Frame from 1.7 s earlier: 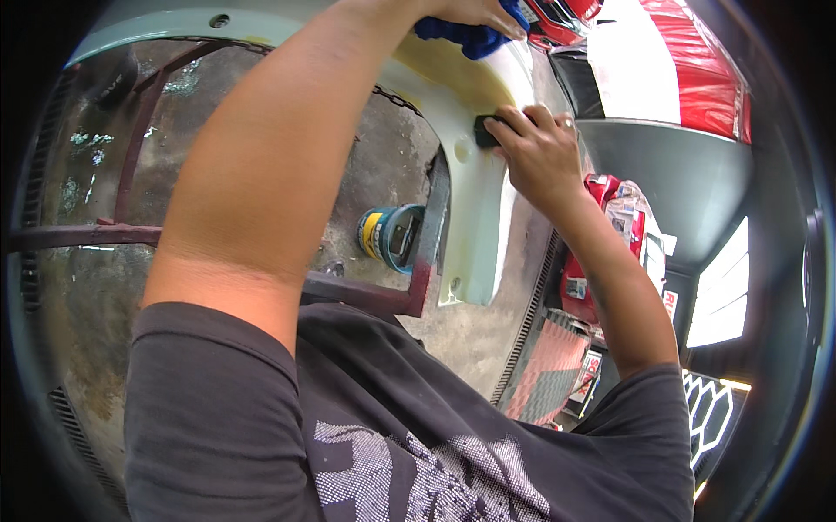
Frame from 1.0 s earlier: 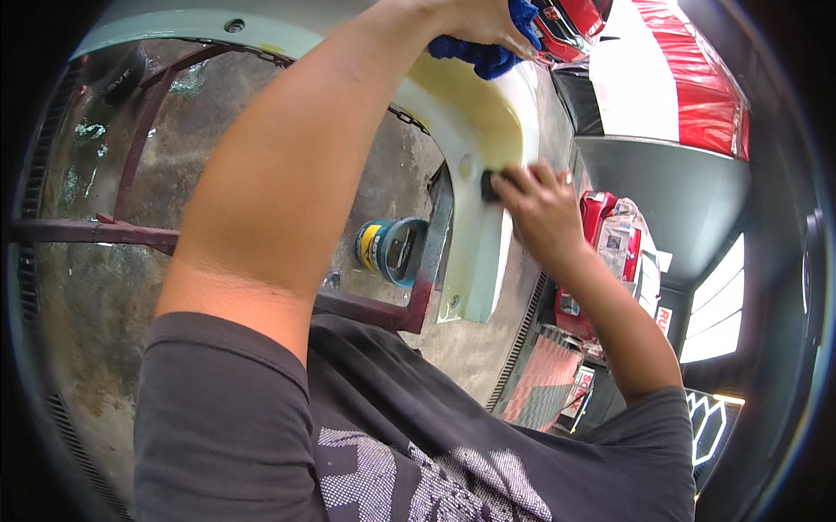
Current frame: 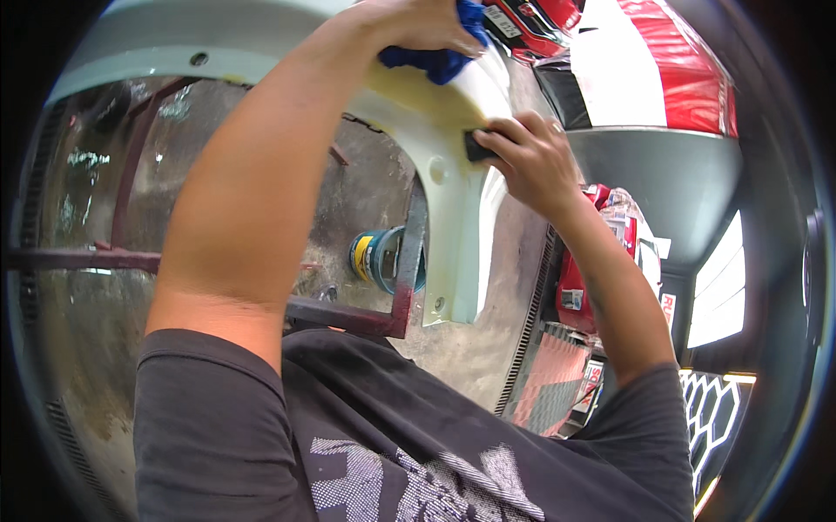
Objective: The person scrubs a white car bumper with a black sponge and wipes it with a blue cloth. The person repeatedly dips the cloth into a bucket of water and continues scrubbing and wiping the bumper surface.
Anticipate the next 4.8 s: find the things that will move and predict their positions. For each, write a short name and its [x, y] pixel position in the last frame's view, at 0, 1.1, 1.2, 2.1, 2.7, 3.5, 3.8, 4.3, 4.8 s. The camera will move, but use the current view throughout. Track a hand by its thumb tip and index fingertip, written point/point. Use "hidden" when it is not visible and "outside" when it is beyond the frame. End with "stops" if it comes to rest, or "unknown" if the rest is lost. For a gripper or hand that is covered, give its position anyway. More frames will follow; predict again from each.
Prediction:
blue cloth: [441, 56] [484, 144] [462, 113] outside stops
black sanding sponge block: [479, 145] [494, 239] stops
left hand: [478, 45]/[451, 58] [474, 137]/[474, 115] [474, 107]/[468, 81] [448, 172]/[488, 127] [445, 134]/[484, 103] [414, 101]/[466, 82] [434, 127]/[475, 83] [428, 118]/[467, 88] [501, 216]/[461, 155]
right hand: [489, 160]/[480, 139] [481, 245]/[506, 234] [481, 246]/[506, 234] [479, 243]/[505, 232] [478, 244]/[505, 233] [478, 245]/[505, 234] [477, 244]/[504, 233] [477, 241]/[509, 230] [485, 244]/[511, 232]

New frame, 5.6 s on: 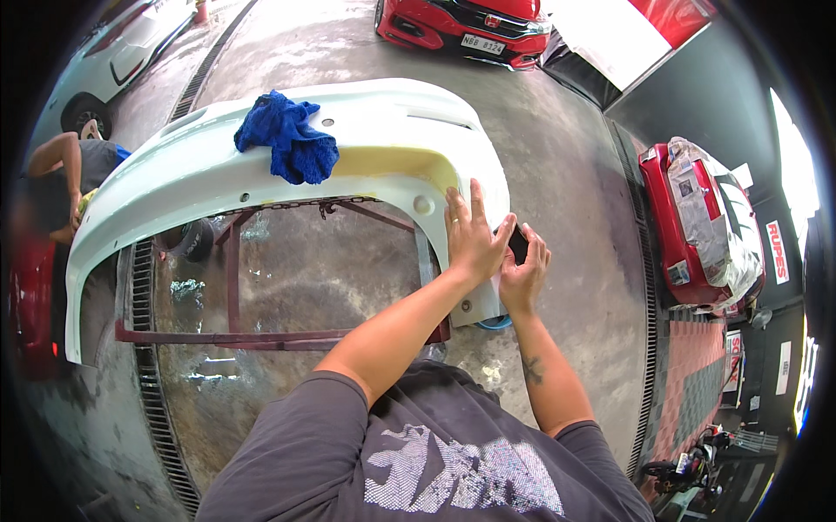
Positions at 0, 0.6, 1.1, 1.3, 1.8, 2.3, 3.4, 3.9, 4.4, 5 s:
blue cloth: [287, 138] [287, 138] [287, 138] [287, 138] [303, 146] [365, 138] [413, 134] [415, 135] [422, 132] [412, 135]
black sanding sponge block: [517, 243] [515, 241] [515, 240] [512, 238] [513, 236] [500, 233] [458, 197] [449, 194] [444, 186] [444, 183]
left hand: [514, 219]/[468, 179] [509, 222]/[468, 178] [510, 220]/[465, 175] [510, 228]/[465, 183] [306, 173]/[308, 107] [371, 153]/[369, 128] [420, 133]/[418, 102] [418, 136]/[423, 101] [427, 134]/[424, 107] [420, 136]/[420, 112]
right hand: [508, 247]/[524, 226] [504, 245]/[521, 226] [504, 245]/[521, 226] [504, 244]/[520, 226] [504, 244]/[526, 224] [495, 241]/[513, 218] [472, 201]/[455, 193] [471, 201]/[453, 191] [468, 189]/[448, 184] [470, 189]/[449, 181]

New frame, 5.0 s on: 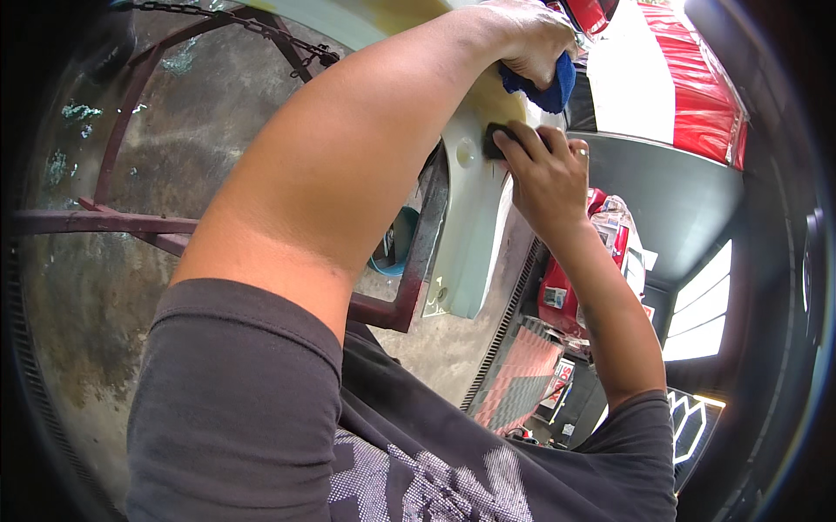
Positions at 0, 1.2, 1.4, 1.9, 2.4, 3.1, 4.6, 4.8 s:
blue cloth: [551, 85] [554, 148] [558, 135] [562, 105] [568, 105] [568, 99] [573, 101] [576, 101]
black sanding sponge block: [495, 141] [492, 173] [487, 180] [494, 175] [497, 172] [508, 157] [507, 146] [501, 177]
left hand: [545, 88]/[560, 64] [539, 131]/[548, 126] [547, 124]/[552, 120] [550, 95]/[561, 84] [560, 92]/[570, 78] [568, 86]/[565, 72] [570, 89]/[576, 64] [570, 94]/[578, 66]
right hand: [520, 170]/[505, 145] [498, 195]/[498, 168] [499, 203]/[494, 177] [515, 183]/[501, 159] [516, 183]/[505, 157] [522, 168]/[514, 144] [520, 160]/[509, 138] [517, 183]/[505, 161]

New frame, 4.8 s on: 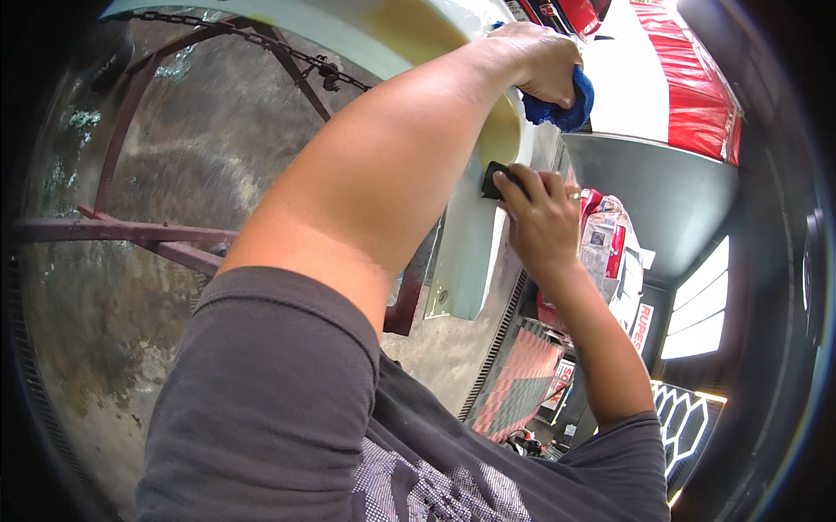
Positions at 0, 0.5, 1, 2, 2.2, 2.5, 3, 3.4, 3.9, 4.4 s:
blue cloth: [568, 104] [566, 102] [567, 102] [453, 6] [461, 8] outside stops
black sanding sponge block: [495, 181] [495, 152] [488, 146] [500, 227] [496, 227] [499, 231] stops
left hand: [561, 97]/[570, 69] [566, 101]/[571, 75] [567, 96]/[577, 63] [449, 17]/outside [439, 5]/outside [486, 167]/[474, 107] [493, 225]/[465, 150] [526, 190]/[474, 115] [509, 230]/[477, 152] [517, 248]/[496, 166]
right hand: [512, 187]/[499, 166] [512, 174]/[501, 150] [510, 172]/[497, 150] [485, 234]/[508, 220] [484, 234]/[508, 221] [487, 238]/[512, 225] stops

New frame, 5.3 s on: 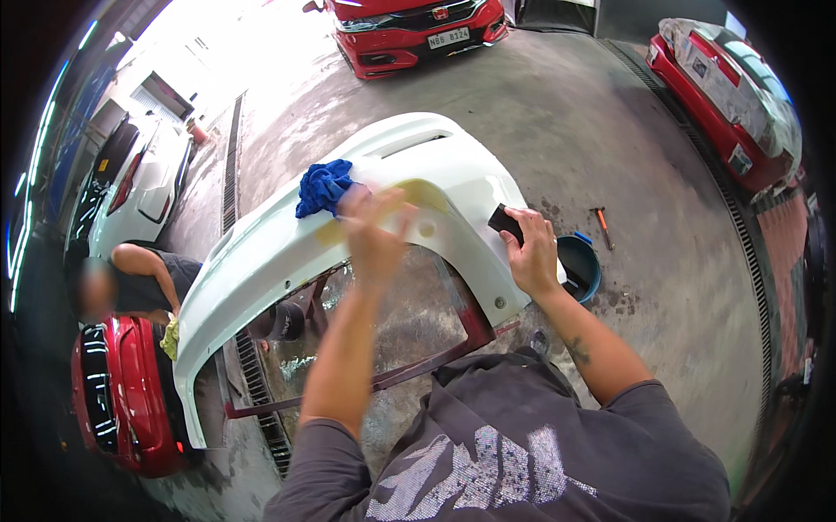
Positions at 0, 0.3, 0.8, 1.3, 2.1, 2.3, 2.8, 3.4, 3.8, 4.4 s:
blue cloth: [325, 188] [345, 191] [434, 191] [266, 234] [248, 250] stops
black sanding sponge block: [506, 223] [505, 219] [515, 224] [515, 223] [529, 214] [527, 221] [524, 221] [524, 224] [524, 231] [528, 225]
left hand: [415, 208]/[394, 184] [363, 200]/[343, 161] [468, 193]/[457, 179] [272, 217]/[259, 219] [418, 208]/[389, 190] [457, 187]/[417, 188] [506, 222]/[446, 217] [478, 206]/[430, 185] [490, 221]/[448, 197] [485, 210]/[450, 207]
right hand: [508, 234]/[512, 211] [505, 231]/[511, 209] [514, 232]/[519, 211] [511, 230]/[520, 207] [523, 226]/[533, 203] [528, 230]/[533, 205] [526, 232]/[525, 206] [527, 237]/[524, 210] [528, 243]/[524, 215] [530, 235]/[529, 210]

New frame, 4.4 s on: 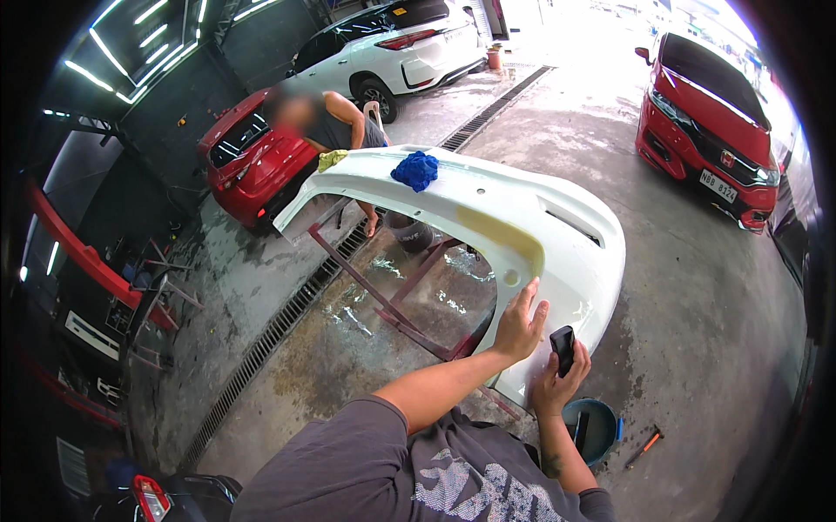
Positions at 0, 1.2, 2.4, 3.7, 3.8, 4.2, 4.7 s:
blue cloth: [415, 171] [415, 171] [425, 174] [451, 175] [450, 173] [451, 173] [442, 174]
black sanding sponge block: [563, 348] [574, 352] [574, 358] [566, 319] [553, 283] [535, 260] [536, 254]
left hand: [548, 304]/[535, 278] [562, 317]/[554, 273] [435, 182]/[431, 157] [466, 178]/[460, 158] [465, 177]/[459, 156] [466, 177]/[457, 154] [454, 175]/[448, 167]
right hand: [556, 355]/[576, 341] [569, 360]/[589, 349] [566, 363]/[586, 348] [556, 327]/[574, 303] [547, 301]/[555, 269] [539, 273]/[531, 247] [542, 266]/[533, 247]

